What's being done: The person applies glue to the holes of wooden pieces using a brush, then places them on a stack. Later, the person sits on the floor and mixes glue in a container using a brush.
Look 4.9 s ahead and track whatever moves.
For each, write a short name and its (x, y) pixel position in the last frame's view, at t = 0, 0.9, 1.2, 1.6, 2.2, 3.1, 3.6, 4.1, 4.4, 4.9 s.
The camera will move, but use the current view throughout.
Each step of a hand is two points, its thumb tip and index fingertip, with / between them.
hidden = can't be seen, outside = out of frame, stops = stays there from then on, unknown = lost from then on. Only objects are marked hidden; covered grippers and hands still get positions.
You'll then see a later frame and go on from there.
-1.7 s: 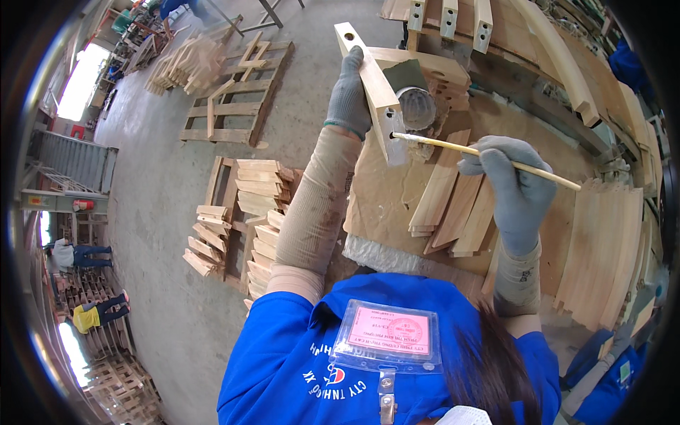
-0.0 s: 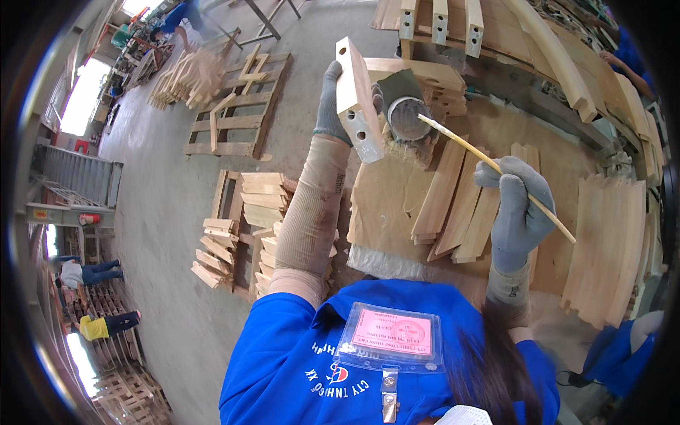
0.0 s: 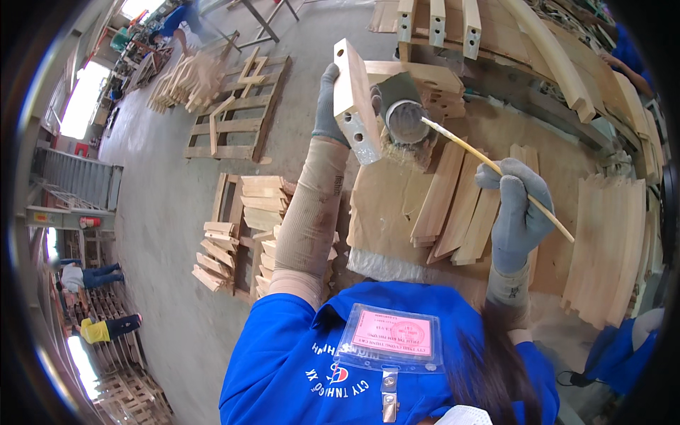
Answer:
drilled wooden piece: (355, 100) (392, 6) (401, 11) (398, 6) outside stops
drilled wooden piece: (437, 20) (437, 20) (437, 20) (437, 20) (492, 32) (528, 48) stops
drilled wooden piece: (472, 24) (472, 24) (472, 24) (462, 19) (510, 25) (526, 5) (563, 63) stops
thin long glue brush: (497, 169) (511, 163) (538, 86) outside (582, 56) (548, 10) (589, 64) (560, 102) (518, 147) (447, 166)
left hand: (331, 66)/(364, 69) outside/(402, 0) (419, 7)/(403, 7) (416, 4)/(401, 4) (520, 12)/(496, 8) outside (583, 20)/(567, 7) (367, 10)/(362, 9) (378, 95)/(375, 94) (381, 105)/(381, 100)
right hand: (512, 176)/(502, 167) (516, 166)/(510, 161) (529, 82)/(527, 78) (436, 2)/outside (566, 55)/(577, 52) (524, 19)/(541, 11) (582, 63)/(586, 58) (604, 76)/(600, 68) (529, 150)/(522, 146) (449, 171)/(449, 167)

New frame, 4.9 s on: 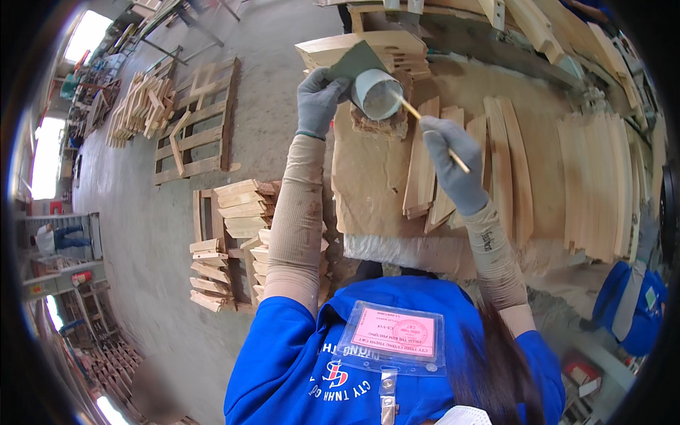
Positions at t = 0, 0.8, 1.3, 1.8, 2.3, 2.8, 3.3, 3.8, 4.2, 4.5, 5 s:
thin long glue brush: (429, 127) (468, 324) (442, 283) (420, 227) (421, 194) (415, 183) (447, 208) (426, 229) (422, 235) stops
white glue cup on a green base: (376, 93) (367, 308) (403, 293) (417, 263) stops
flat orange spatula: hidden hidden hidden (413, 202) (413, 202) (414, 197) (424, 211) (413, 238) (414, 239) (420, 232) (405, 229)
left hand: (341, 79)/(340, 75) (337, 301)/(336, 297) (392, 292)/(390, 290) (407, 255)/(404, 252) (410, 238)/(409, 238) (404, 242)/(404, 241) (404, 240)/(405, 238) (415, 238)/(417, 238) (417, 240)/(418, 240) (398, 223)/(400, 223) (399, 223)/(398, 223)
right hand: (432, 133)/(431, 128) (466, 347)/(465, 321) (454, 286)/(451, 280) (429, 228)/(429, 227) (424, 193)/(428, 188) (418, 185)/(420, 177) (440, 201)/(441, 203) (429, 234)/(427, 233) (423, 238)/(423, 238) (426, 232)/(425, 232) (409, 226)/(407, 222)

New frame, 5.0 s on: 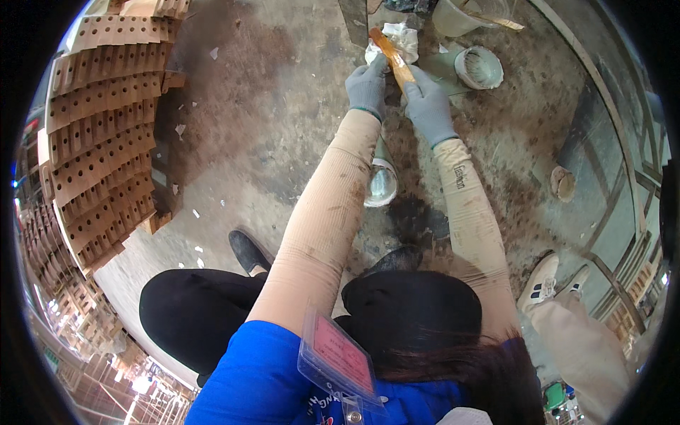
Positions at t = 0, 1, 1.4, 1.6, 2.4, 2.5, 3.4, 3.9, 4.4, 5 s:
thin long glue brush: (429, 119) (429, 119) (429, 119) (430, 119) (385, 116) (409, 126) (423, 133) (430, 155) stops
white glue cup on a green base: (380, 183) (380, 183) (380, 183) (380, 183) (380, 183) (380, 183) (380, 183) (380, 183) (375, 189) (369, 137)
flat orange spatula: (395, 62) (428, 127) (484, 178) (477, 178) (477, 178) (477, 178) (477, 178) (477, 166) (395, 200) (387, 133)
crumpled white rag: (394, 44) (398, 57) (390, 70) (374, 76) (379, 70) (405, 81) (421, 72) (385, 54) stops
left hand: (384, 59)/(383, 63) (371, 54)/(372, 64) (365, 75)/(369, 75) (361, 86)/(370, 86) (381, 78)/(376, 76) (389, 80)/(384, 79) (412, 92)/(416, 77) (344, 137)/(326, 121) (349, 151)/(333, 139) (337, 88)/(341, 77)
right hand: (408, 81)/(406, 70) (447, 167)/(445, 141) (441, 147)/(452, 143) (439, 146)/(446, 143) (395, 134)/(399, 128) (406, 148)/(408, 139) (423, 160)/(418, 175) (476, 181)/(494, 176) (408, 209)/(411, 208) (395, 152)/(397, 132)

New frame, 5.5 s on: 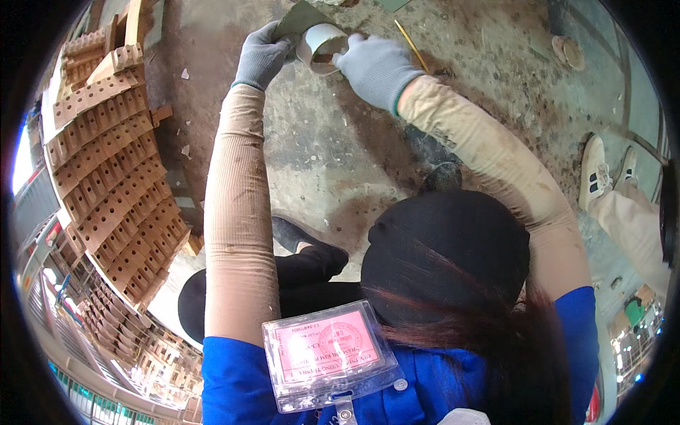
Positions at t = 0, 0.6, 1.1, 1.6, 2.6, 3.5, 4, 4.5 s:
white glue cup on a green base: (322, 47) (312, 51) (306, 52) (300, 60) (325, 45) (344, 9) outside outside
flat orange spatula: (327, 58) (339, 54) (339, 45) (340, 36) (340, 81) outside (539, 5) (560, 81)
left hand: (291, 36)/(293, 27) (295, 29)/(294, 20) (303, 19)/(302, 11) (300, 24)/(301, 12) (285, 41)/(282, 36) (322, 31)/(315, 25) outside outside
right hand: (355, 62)/(345, 55) (371, 56)/(354, 48) (355, 40)/(358, 32) (381, 43)/(360, 35) (346, 85)/(337, 91) (431, 7)/outside (528, 28)/(536, 18) (542, 90)/(562, 89)

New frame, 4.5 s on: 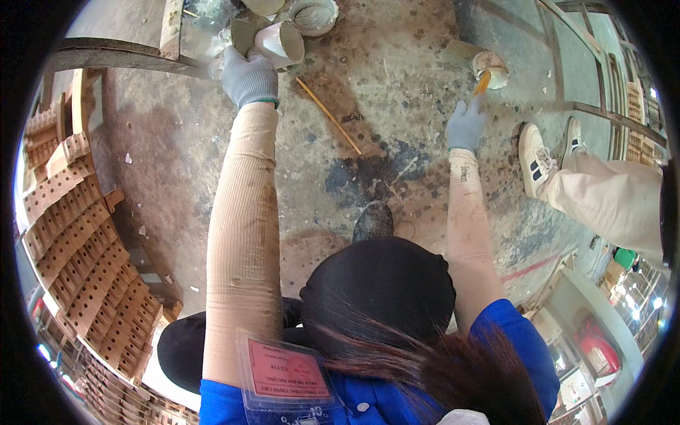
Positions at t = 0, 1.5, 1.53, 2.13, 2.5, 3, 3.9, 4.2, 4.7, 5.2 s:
white glue cup on a green base: (279, 44) (443, 23) (442, 19) (282, 34) (254, 43) (225, 32) (234, 40) (332, 44) (347, 58) (248, 108)
flat orange spatula: (481, 85) (481, 122) (492, 123) (291, 49) (301, 38) (275, 48) (407, 31) (487, 89) (476, 90) (406, 63)
left hand: (250, 49)/(241, 51) (431, 13)/(425, 5) (420, 11)/(418, 2) (227, 65)/(233, 42) (191, 57)/(199, 35) (154, 52)/(168, 32) (210, 83)/(206, 82) (282, 45)/(284, 39) (313, 59)/(313, 54) (228, 132)/(224, 125)
right hand: (463, 100)/(486, 92) (499, 146)/(500, 132) (505, 150)/(501, 136) (337, 104)/(312, 55) (361, 65)/(317, 39) (318, 97)/(287, 51) (435, 70)/(416, 55) (492, 116)/(493, 104) (467, 110)/(485, 98) (438, 78)/(424, 77)

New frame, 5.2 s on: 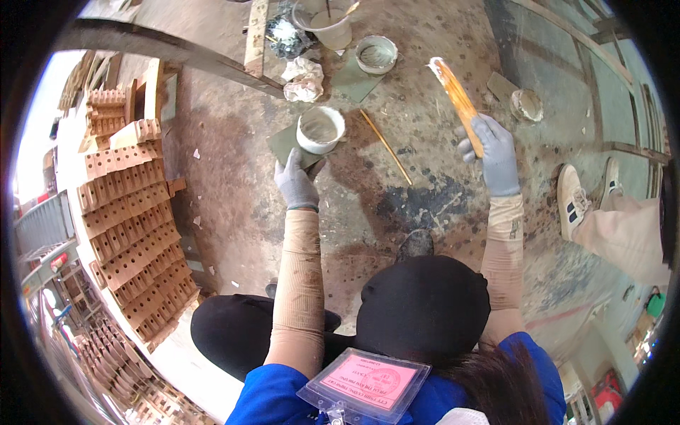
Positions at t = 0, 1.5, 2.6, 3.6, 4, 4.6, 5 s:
thin long glue brush: (387, 147) (387, 147) (387, 147) (376, 146) (363, 133) outside outside
white glue cup on a green base: (319, 130) (315, 148) (315, 148) (303, 171) (224, 205) (87, 383) hidden
flat orange spatula: (458, 104) (375, 116) outside (351, 38) (351, 38) hidden hidden
left hand: (299, 147)/(296, 141) (311, 90)/(307, 100) (279, 106)/(277, 102) (302, 175)/(294, 157) (234, 180)/(238, 173) (111, 321)/(111, 307) (84, 369)/(88, 355)
right hand: (480, 119)/(469, 118) (375, 122)/(369, 106) outside (399, 168)/(409, 159) (400, 173)/(409, 168) (451, 399)/(454, 377) outside

